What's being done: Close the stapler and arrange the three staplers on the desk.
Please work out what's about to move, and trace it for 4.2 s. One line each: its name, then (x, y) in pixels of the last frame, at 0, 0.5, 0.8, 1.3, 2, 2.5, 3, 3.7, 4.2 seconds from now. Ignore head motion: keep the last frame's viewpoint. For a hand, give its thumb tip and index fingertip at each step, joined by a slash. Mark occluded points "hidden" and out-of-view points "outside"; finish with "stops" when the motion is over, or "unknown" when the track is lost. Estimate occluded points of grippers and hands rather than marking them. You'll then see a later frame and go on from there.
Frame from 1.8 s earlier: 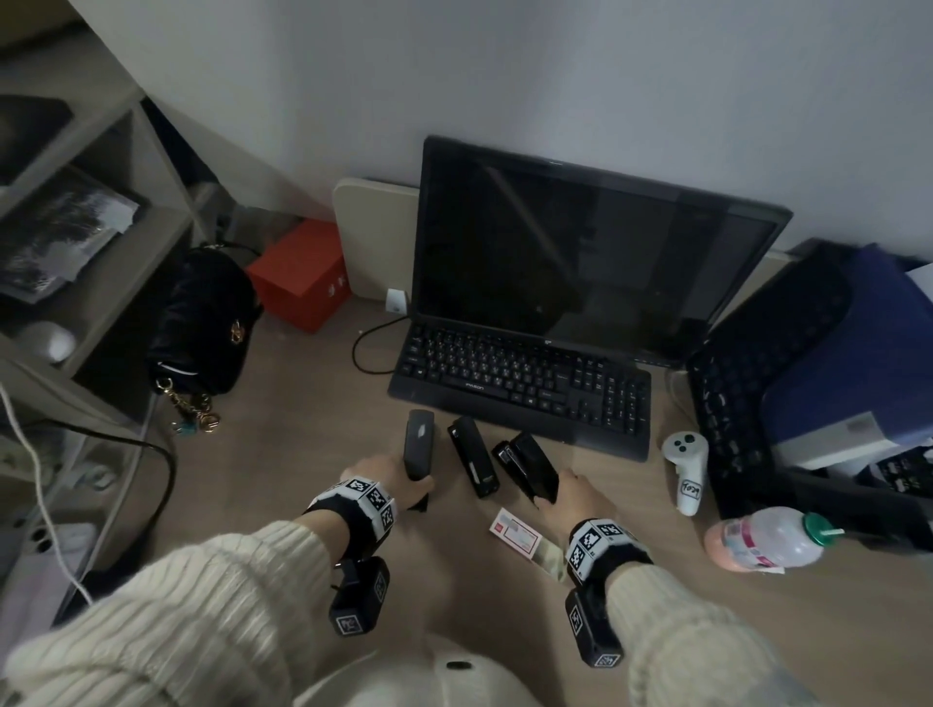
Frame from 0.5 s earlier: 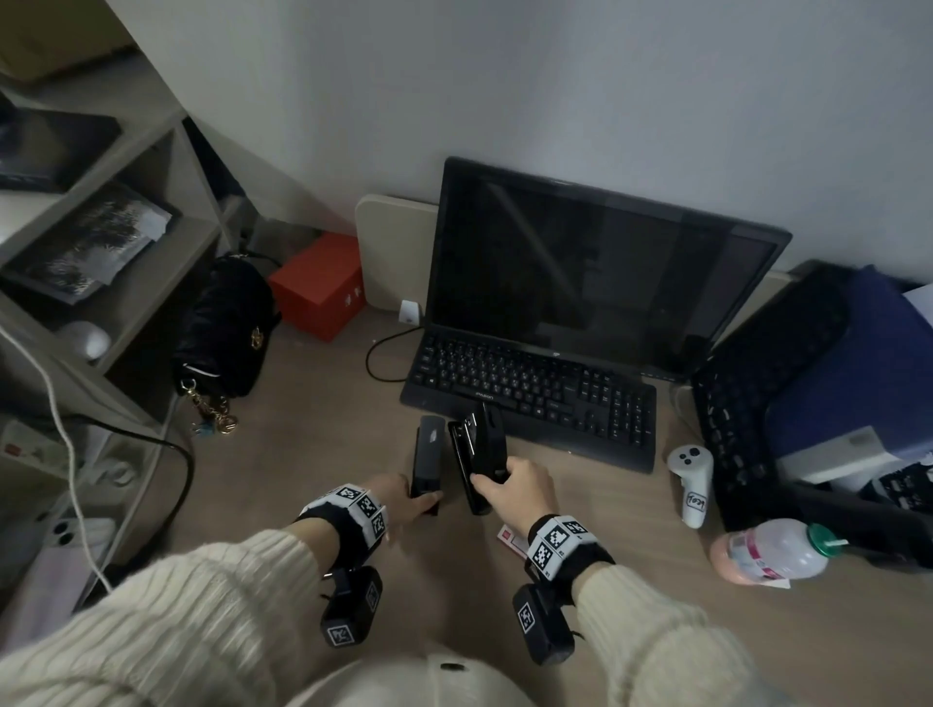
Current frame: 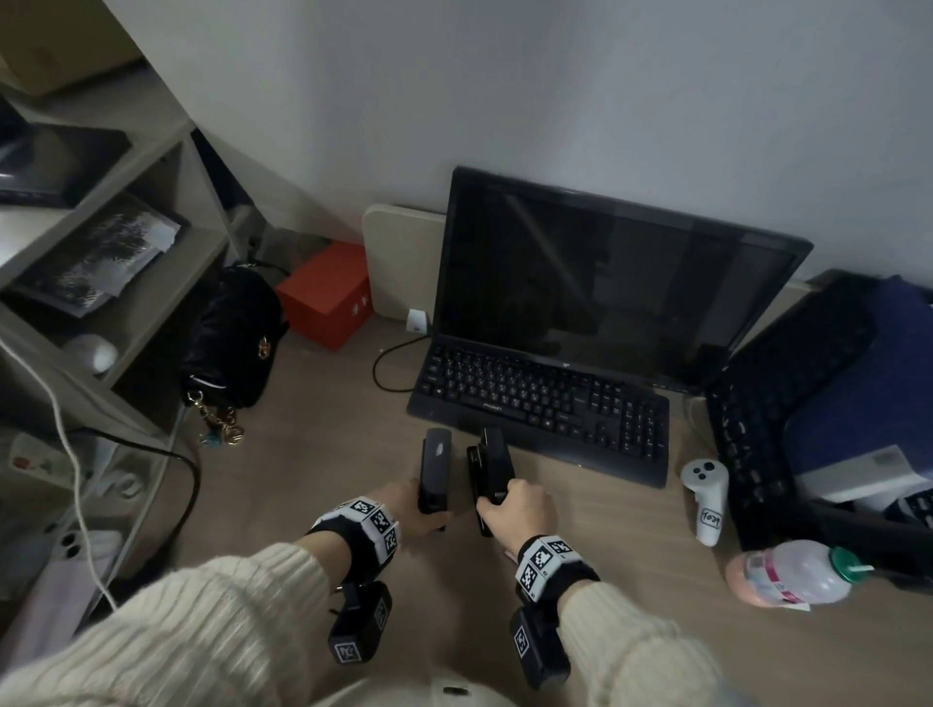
gray stapler: (434, 469) (453, 452) (464, 447) (465, 446) (471, 459) (476, 460) (477, 458) (477, 466) (478, 472)
black stapler with metal trim: (496, 462) (493, 456) (489, 454) (485, 461) (495, 465) (501, 466) (503, 465) (504, 473) (504, 482)
slim black stapler: (478, 481) (478, 481) (478, 481) (511, 455) (510, 483) (516, 481) (516, 483) (513, 487) (513, 494)
left hand: (449, 510)/(425, 492) (451, 515)/(443, 478) (458, 517)/(456, 478) (459, 523)/(451, 485) (468, 540)/(450, 481) (476, 541)/(457, 480) (475, 537)/(455, 468) stops
right hand: (482, 497)/(496, 505) (462, 500)/(486, 509) (457, 506)/(476, 519) (496, 491)/(515, 484) (486, 525)/(503, 524) (498, 516)/(515, 504) (499, 516)/(519, 486) (493, 523)/(515, 473) (505, 527)/(526, 482)

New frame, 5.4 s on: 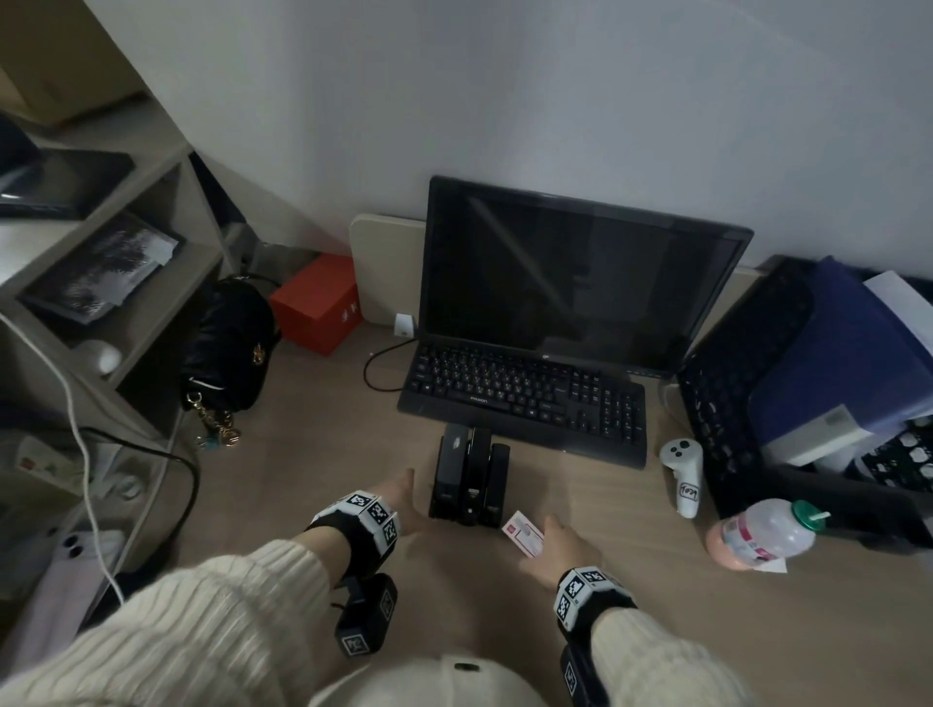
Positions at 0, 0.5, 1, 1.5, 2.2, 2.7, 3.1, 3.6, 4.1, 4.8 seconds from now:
gray stapler: (450, 468) (450, 468) (450, 468) (450, 468) (450, 468) (450, 468) (450, 468) (450, 468) (450, 468) (458, 435)
red and white staple box: (525, 535) (515, 477) (468, 457) (474, 458) (493, 468) (502, 465) (503, 473) (488, 459) (526, 474) (517, 503)
left hand: (439, 519)/(408, 464) (482, 453)/(457, 459) (469, 446)/(466, 463) (471, 440)/(469, 461) (492, 452)/(489, 473) (510, 452)/(507, 480) (519, 479)/(518, 511) (489, 450)/(499, 483) (457, 447)/(471, 490) (462, 465)/(438, 484)
right hand: (520, 559)/(543, 532) (506, 507)/(522, 470) (516, 464)/(529, 436) (526, 454)/(504, 480) (528, 469)/(517, 483) (524, 446)/(514, 481) (521, 439)/(507, 481) (471, 493)/(491, 450) (512, 501)/(536, 458) (508, 536)/(534, 469)

